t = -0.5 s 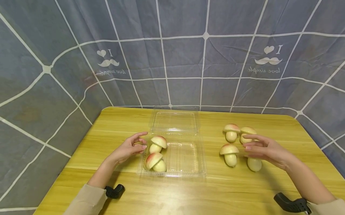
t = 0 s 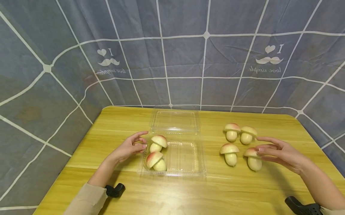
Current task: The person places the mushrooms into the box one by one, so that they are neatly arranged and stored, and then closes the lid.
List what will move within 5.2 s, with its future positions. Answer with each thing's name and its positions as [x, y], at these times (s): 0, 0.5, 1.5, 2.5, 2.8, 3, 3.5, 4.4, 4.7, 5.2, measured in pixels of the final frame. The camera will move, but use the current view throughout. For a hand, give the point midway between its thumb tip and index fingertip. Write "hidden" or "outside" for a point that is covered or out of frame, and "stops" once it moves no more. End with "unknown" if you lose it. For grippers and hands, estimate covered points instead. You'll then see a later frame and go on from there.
cream mushroom with red-tinged cap: [254, 159] [254, 159] [254, 159] [254, 158] [254, 158] [254, 158] [254, 158] [254, 151] [251, 149] [244, 145]
right hand: [259, 146] [267, 148] [260, 155] [255, 155] [254, 154] [253, 154] [254, 154] [255, 147] [253, 145] [244, 140]

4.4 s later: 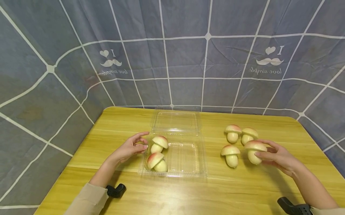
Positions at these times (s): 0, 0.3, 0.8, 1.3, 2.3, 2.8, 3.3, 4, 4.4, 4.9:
cream mushroom with red-tinged cap: [256, 152] [253, 149] [245, 145] [233, 142] [220, 138] [213, 136] [203, 135] [189, 137] [183, 140] [177, 144]
right hand: [256, 148] [254, 146] [245, 141] [231, 138] [218, 133] [211, 131] [201, 130] [187, 133] [179, 137] [174, 141]

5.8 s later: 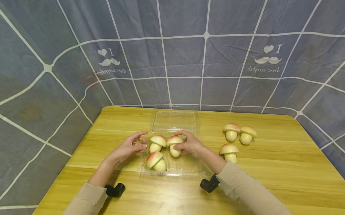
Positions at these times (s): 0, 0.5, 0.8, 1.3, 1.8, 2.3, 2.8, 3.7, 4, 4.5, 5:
right hand: [172, 142] [172, 142] [172, 142] [172, 142] [173, 142] [176, 141] [181, 139] [196, 134] [202, 134] [215, 136] [225, 138]

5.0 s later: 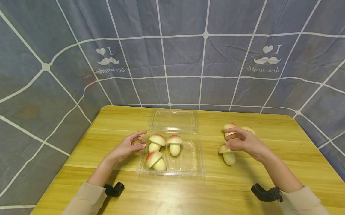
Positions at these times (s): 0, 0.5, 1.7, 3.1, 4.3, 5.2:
cream mushroom with red-tinged cap: [229, 154] [229, 154] [229, 154] [227, 153] [224, 149] [213, 140]
right hand: [224, 138] [232, 142] [233, 149] [229, 149] [225, 146] [214, 137]

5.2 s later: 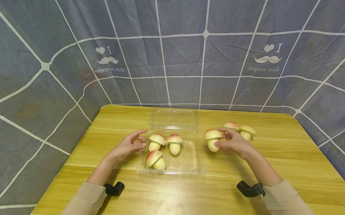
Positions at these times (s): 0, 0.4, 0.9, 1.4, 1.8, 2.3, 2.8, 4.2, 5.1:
cream mushroom with red-tinged cap: [213, 140] [206, 138] [197, 137] [191, 137] [190, 138] [189, 138] [190, 139] [190, 145] [191, 145]
right hand: [214, 137] [207, 134] [198, 134] [191, 134] [189, 135] [187, 135] [188, 135] [189, 139] [198, 134]

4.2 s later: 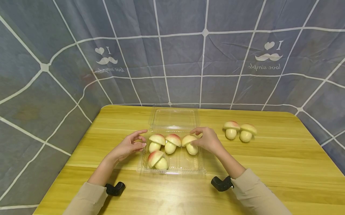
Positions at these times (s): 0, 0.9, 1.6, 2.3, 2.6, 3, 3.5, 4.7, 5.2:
right hand: [189, 139] [198, 134] [220, 130] [240, 132] [245, 134] [249, 135] [251, 132] [248, 130] [249, 130]

